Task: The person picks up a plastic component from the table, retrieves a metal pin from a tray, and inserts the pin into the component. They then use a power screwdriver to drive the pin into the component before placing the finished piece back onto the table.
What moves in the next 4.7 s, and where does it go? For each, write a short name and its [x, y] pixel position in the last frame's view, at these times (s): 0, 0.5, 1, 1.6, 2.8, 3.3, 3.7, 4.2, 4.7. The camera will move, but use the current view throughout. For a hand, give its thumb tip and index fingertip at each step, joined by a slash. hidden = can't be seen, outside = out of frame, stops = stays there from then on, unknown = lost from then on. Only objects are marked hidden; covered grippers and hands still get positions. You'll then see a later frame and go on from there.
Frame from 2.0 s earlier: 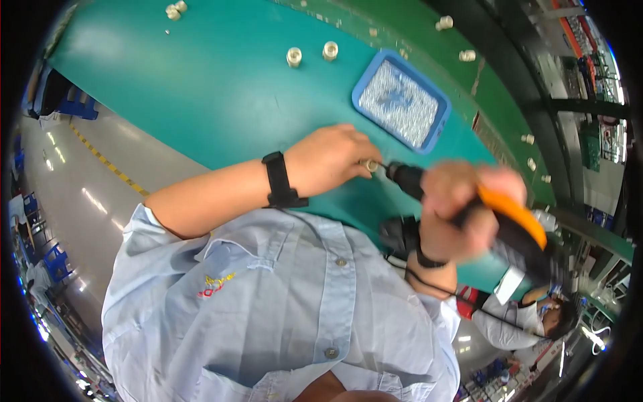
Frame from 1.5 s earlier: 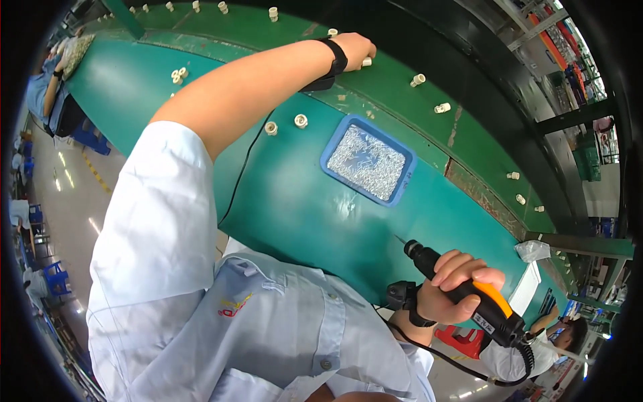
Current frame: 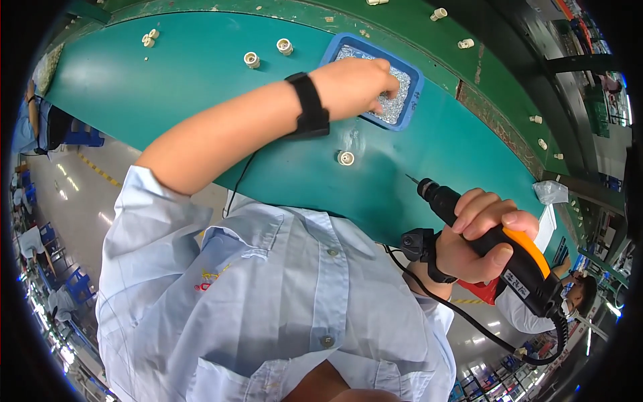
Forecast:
black and orange power screwdriver: [494, 243] [490, 231] [485, 235] [448, 250] [412, 184] [401, 176] [458, 206] [488, 222] [493, 237]
left hand: [381, 109]/[383, 96] [380, 86]/[383, 81] [368, 108]/[378, 107] [347, 198]/[346, 186] [348, 167]/[357, 153] [353, 167]/[361, 155] [354, 161]/[362, 147] [379, 93]/[379, 88] [374, 107]/[378, 102]
right hand: [508, 261]/[510, 215] [512, 248]/[510, 200] [527, 284]/[534, 214] [499, 323]/[502, 252] [423, 189]/[421, 134] [397, 179]/[405, 137] [500, 245]/[493, 167] [515, 246]/[506, 192] [526, 290]/[531, 222]

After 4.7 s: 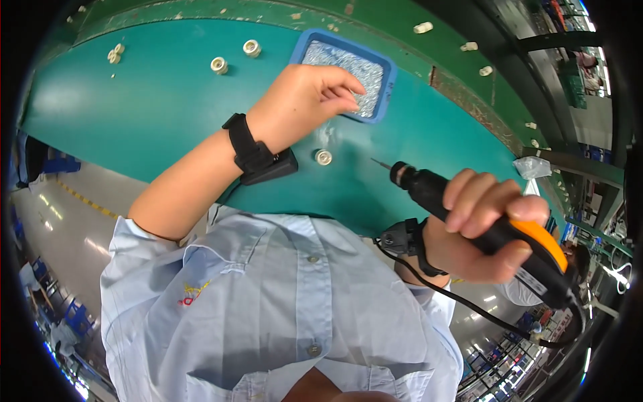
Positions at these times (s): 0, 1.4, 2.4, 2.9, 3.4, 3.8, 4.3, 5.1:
black and orange power screwdriver: [487, 226] [442, 240] [418, 193] [409, 191] [411, 177] [512, 234] [503, 226] [502, 231]
cream plastic socket: [323, 157] hidden [327, 161] [331, 161] [330, 163] [338, 66] outside outside
left hand: [349, 102]/[353, 97] [331, 192]/[328, 183] [330, 169]/[338, 152] [329, 169]/[341, 155] [332, 172]/[339, 159] [363, 41]/[366, 38] outside [326, 165]/[333, 152]
right hand: [526, 275]/[524, 208] [506, 306]/[494, 239] [449, 204]/[421, 142] [423, 203]/[407, 150] [394, 178]/[388, 144] [544, 285]/[550, 237] [511, 237]/[509, 206] [516, 244]/[513, 203]

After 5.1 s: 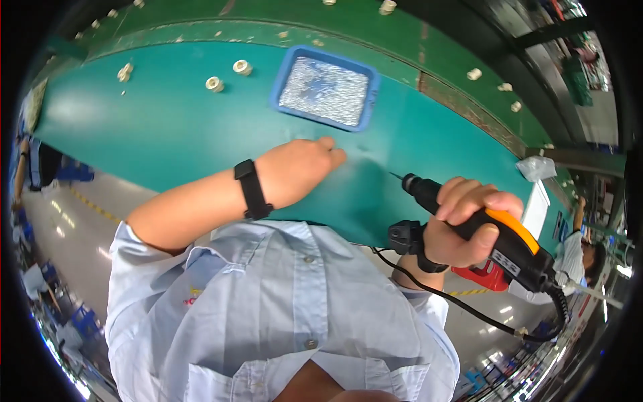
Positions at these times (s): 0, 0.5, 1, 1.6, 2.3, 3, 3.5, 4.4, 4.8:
black and orange power screwdriver: [480, 226] [472, 220] [469, 214] [455, 212] [405, 204] [366, 182] [362, 173] [455, 211] [453, 224]
small metal pin: hidden hidden hidden hidden [301, 170] [284, 160] hidden hidden hidden
left hand: [316, 175]/[322, 162] [336, 148]/[337, 127] [336, 105]/[331, 100] [331, 162]/[332, 154] [320, 173]/[325, 158] [321, 175]/[328, 166] [322, 176]/[331, 165] [337, 96]/[338, 94] [329, 161]/[329, 153]
right hand: [496, 239]/[493, 196] [495, 233]/[489, 191] [485, 227]/[479, 185] [512, 277]/[504, 196] [467, 253]/[431, 168] [376, 200]/[375, 149] [362, 172]/[362, 146] [480, 205]/[464, 175] [506, 265]/[489, 197]

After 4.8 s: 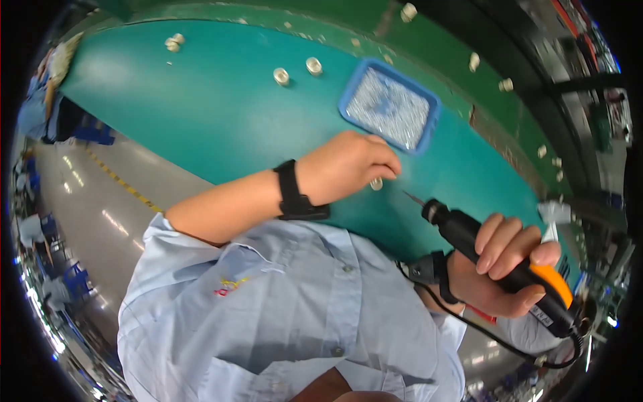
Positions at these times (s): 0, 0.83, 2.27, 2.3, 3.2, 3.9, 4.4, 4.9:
black and orange power screwdriver: [507, 263] [481, 262] [465, 202] [467, 204] [520, 266] [514, 276] [511, 264] [506, 260]
cream plastic socket: [376, 183] hidden [381, 180] [382, 182] [467, 64] stops
left hand: [391, 179]/[393, 171] [377, 204]/[380, 195] [375, 186]/[384, 174] [375, 184]/[384, 172] [394, 5]/outside [365, 192]/[365, 188] [394, 159]/[397, 140] [397, 114]/[400, 111]
right hand: [537, 300]/[537, 248] [495, 310]/[501, 247] [459, 205]/[453, 178] [465, 209]/[458, 180] [522, 279]/[525, 252] [517, 287]/[520, 254] [522, 279]/[522, 246] [524, 275]/[523, 238]

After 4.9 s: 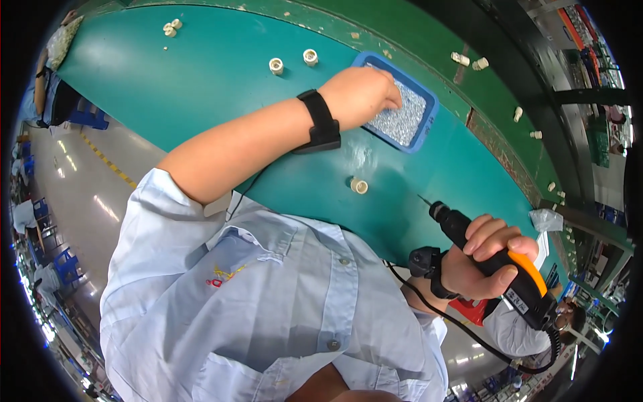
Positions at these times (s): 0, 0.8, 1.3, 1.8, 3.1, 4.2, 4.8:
black and orange power screwdriver: [496, 261] [472, 259] [451, 242] [428, 232] [480, 250] [469, 257] [457, 238]
small metal pin: hidden [377, 194] [360, 185] [342, 178] hidden hidden hidden
small metal pin: hidden hidden hidden hidden hidden [379, 191] [361, 185]
left hand: [389, 109]/[393, 106] [367, 197]/[375, 188] [359, 196]/[368, 181] [362, 192]/[367, 181] [382, 117]/[381, 109] [365, 192]/[374, 188] [363, 189]/[371, 173]
right hand: [514, 277]/[515, 239] [514, 321]/[511, 254] [481, 292]/[480, 218] [444, 260]/[436, 200] [509, 285]/[508, 231] [512, 325]/[514, 258] [497, 292]/[486, 215]

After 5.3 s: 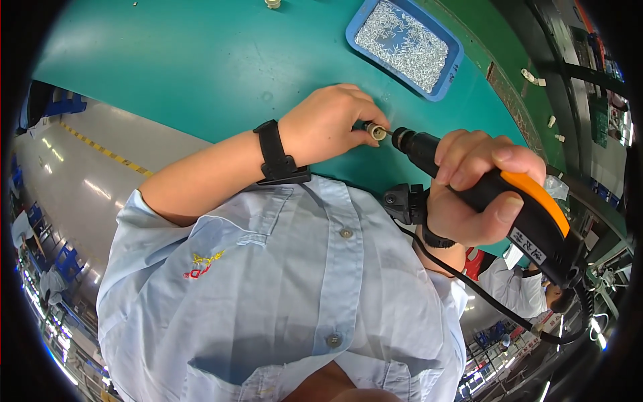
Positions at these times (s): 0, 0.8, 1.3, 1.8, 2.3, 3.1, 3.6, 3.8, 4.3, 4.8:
black and orange power screwdriver: [489, 196] [508, 213] [517, 229] [514, 250] [508, 262] [521, 212] [511, 175] [509, 177] [510, 167] [537, 327]
cream plastic socket: [377, 132] [385, 124] [372, 146] hidden hidden [389, 127] [388, 126] [390, 129] [388, 125] hidden
left hand: [373, 143]/[381, 127] [376, 142]/[389, 126] [376, 124]/[391, 118] [380, 152]/[389, 146] [377, 169]/[389, 158] [388, 136]/[397, 125] [385, 136]/[394, 125] [385, 138]/[394, 126] [385, 135]/[394, 123] outside
right hand: [513, 237]/[507, 154] [548, 281]/[546, 203] [553, 302]/[564, 232] [547, 322]/[561, 263] [540, 327]/[550, 269] [555, 249]/[548, 183] [527, 169]/[512, 123] [519, 168]/[508, 126] [498, 142]/[484, 108] unknown

